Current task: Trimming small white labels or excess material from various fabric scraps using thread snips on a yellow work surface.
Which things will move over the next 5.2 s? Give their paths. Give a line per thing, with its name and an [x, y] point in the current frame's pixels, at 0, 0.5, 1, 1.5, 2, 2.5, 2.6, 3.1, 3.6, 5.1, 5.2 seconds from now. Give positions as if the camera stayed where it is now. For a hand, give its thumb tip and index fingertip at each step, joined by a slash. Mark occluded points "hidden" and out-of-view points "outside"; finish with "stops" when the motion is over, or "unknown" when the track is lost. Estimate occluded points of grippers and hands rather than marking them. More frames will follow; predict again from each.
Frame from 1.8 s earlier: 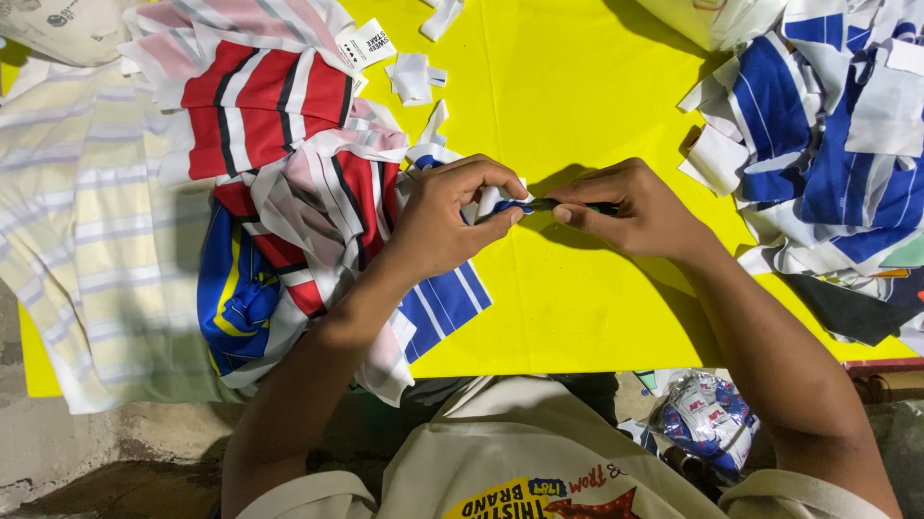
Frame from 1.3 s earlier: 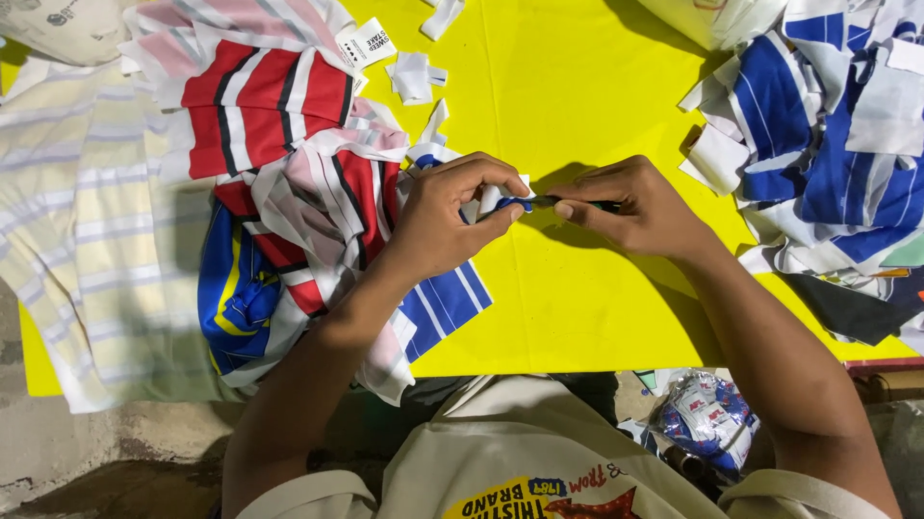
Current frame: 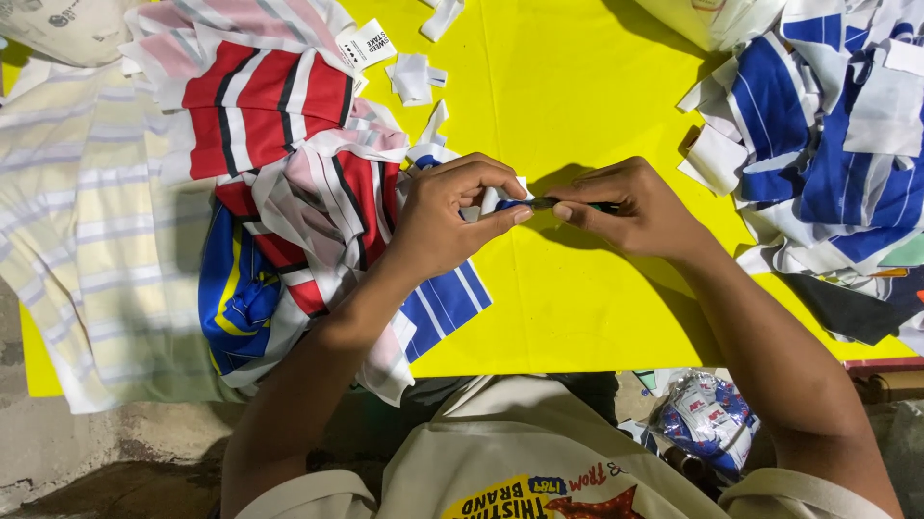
left hand: [526, 214]/[522, 193] [527, 214]/[524, 194] [529, 216]/[527, 197] [530, 215]/[527, 193] [530, 216]/[529, 194] [529, 214]/[528, 192] [529, 215]/[529, 193] [529, 214]/[528, 192] [526, 208]/[530, 186] [513, 197]/[526, 190] [509, 194]/[523, 189]

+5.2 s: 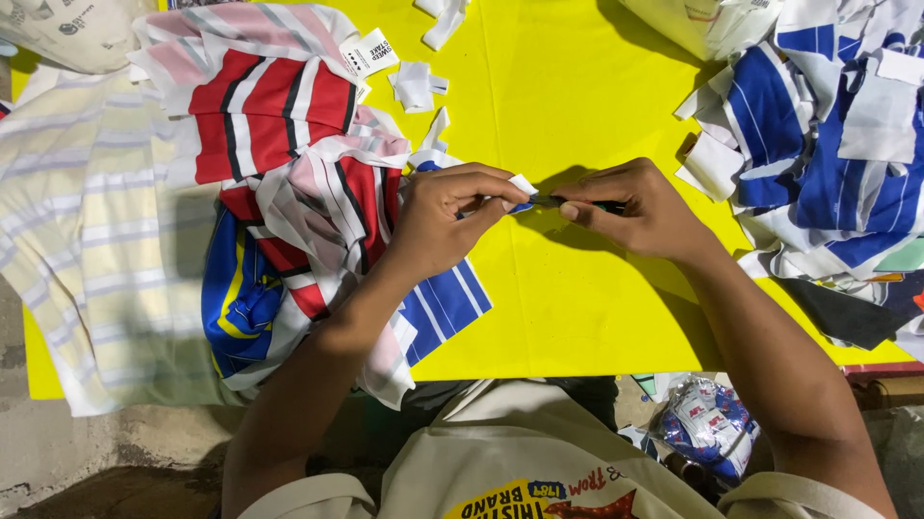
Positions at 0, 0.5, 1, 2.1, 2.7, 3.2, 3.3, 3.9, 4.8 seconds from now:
left hand: [510, 198]/[524, 193] [516, 201]/[527, 188] [510, 199]/[523, 189] [521, 210]/[524, 193] [524, 216]/[533, 200] stops

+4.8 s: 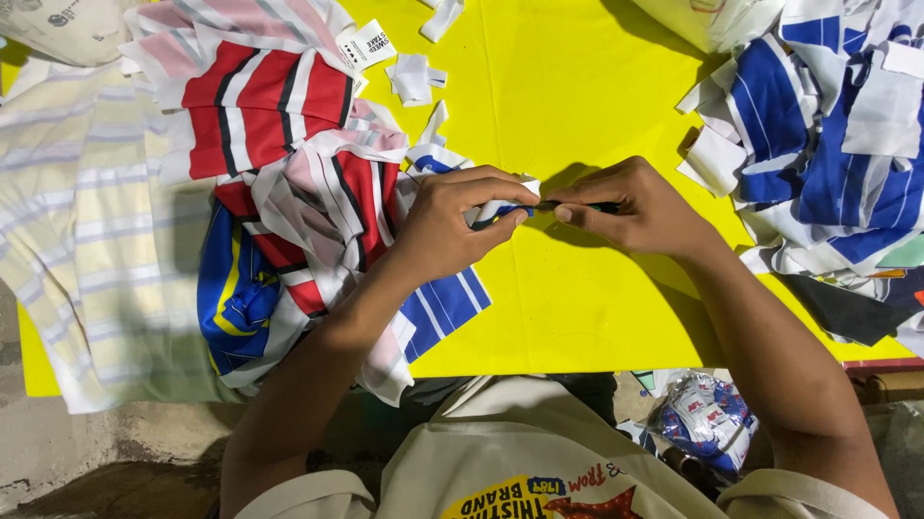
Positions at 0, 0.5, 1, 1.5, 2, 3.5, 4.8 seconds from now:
red and green thread snips: [582, 206] [581, 208] [581, 210] [580, 210] [580, 209] [565, 183] [576, 185]
blue fabric scrap with white strip: [494, 211] [494, 213] [495, 216] [495, 216] [495, 217] [481, 174] [488, 182]
left hand: [526, 213]/[538, 196] [528, 215]/[540, 199] [528, 218]/[542, 201] [527, 218]/[541, 198] [528, 217]/[543, 199] [495, 170]/[513, 154] [502, 173]/[515, 160]
right hand: [554, 206]/[530, 199] [552, 208]/[528, 199] [549, 210]/[526, 203] [551, 211]/[529, 206] [553, 210]/[530, 203] [554, 190]/[557, 159] [713, 510]/outside

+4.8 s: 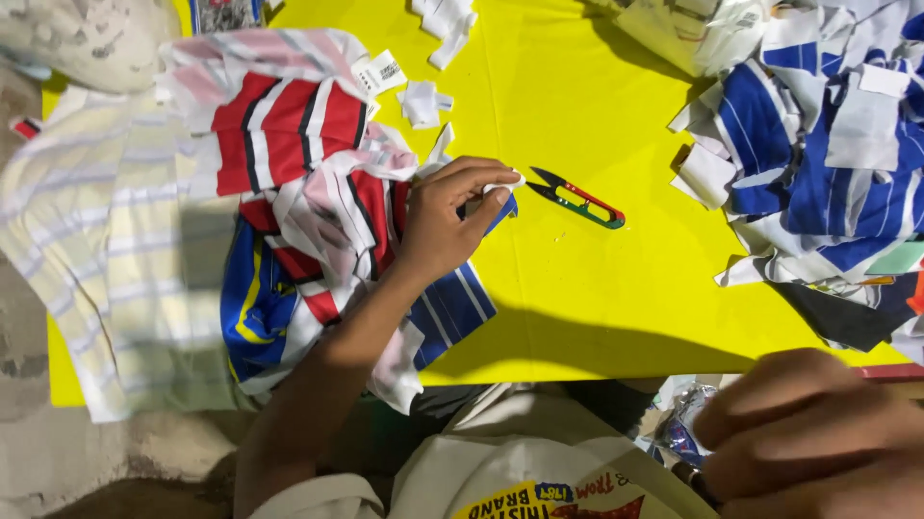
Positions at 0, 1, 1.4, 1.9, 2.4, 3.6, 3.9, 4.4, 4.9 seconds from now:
left hand: [505, 190]/[518, 178] [510, 210]/[524, 195] [515, 209]/[513, 200] [510, 205]/[506, 200] [505, 198]/[500, 194] [504, 205]/[518, 206] [504, 201]/[517, 196] [498, 196]/[512, 194] [506, 212]/[510, 202]
right hand: [705, 497]/outside [525, 213]/[518, 193] [541, 202]/[537, 200] [533, 203]/[529, 203] [535, 195]/[527, 197] [540, 196]/[530, 192] [545, 191]/[531, 185] [542, 195]/[550, 161] [574, 197]/[564, 189]

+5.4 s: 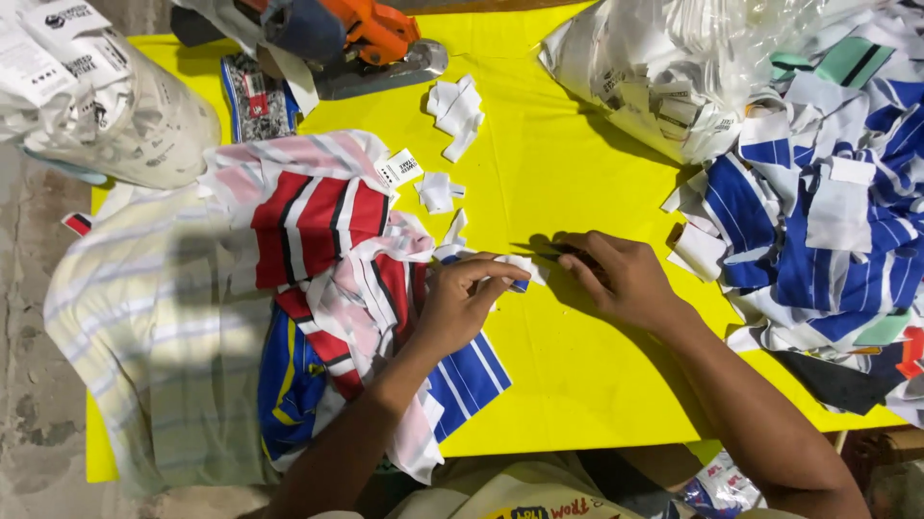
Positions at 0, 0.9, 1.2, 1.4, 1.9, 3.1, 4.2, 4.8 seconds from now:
red and green thread snips: [580, 257] [561, 261] [569, 261] [569, 267] stops
blue fabric scrap with white strip: [505, 271] [493, 252] [492, 256] [493, 264] stops
left hand: [509, 276]/[525, 274] [516, 254]/[524, 240] [515, 260]/[520, 244] [520, 270]/[526, 253] [524, 273]/[532, 254] stops
right hand: [562, 256]/[557, 244] [535, 268]/[518, 251] [542, 267]/[522, 249] [542, 271]/[522, 254] [543, 270]/[523, 260] stops

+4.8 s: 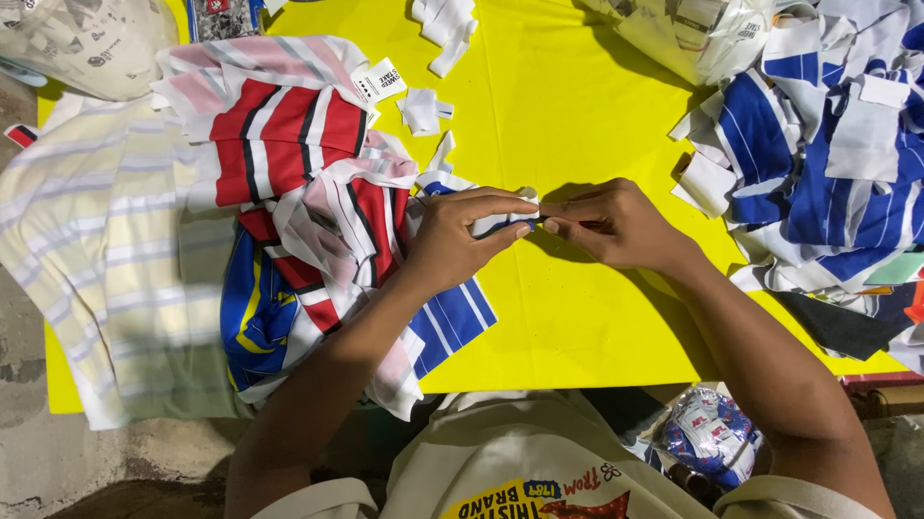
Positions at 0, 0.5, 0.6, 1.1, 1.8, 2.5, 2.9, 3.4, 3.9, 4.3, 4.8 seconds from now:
left hand: [529, 227]/[537, 206] [529, 226]/[537, 205] [529, 226]/[537, 205] [530, 229]/[542, 209] [531, 232]/[543, 210] [530, 231]/[541, 209] [530, 231]/[542, 209] [530, 233]/[543, 206] [531, 233]/[544, 207] [532, 233]/[546, 205] [523, 227]/[538, 175]
right hand: [545, 217]/[522, 210] [546, 219]/[521, 209] [547, 217]/[521, 207] [544, 221]/[521, 211] [545, 223]/[520, 210] [542, 225]/[521, 215] [542, 225]/[521, 214] [542, 223]/[521, 215] [540, 227]/[519, 217] [548, 228]/[524, 219] [547, 223]/[533, 180]

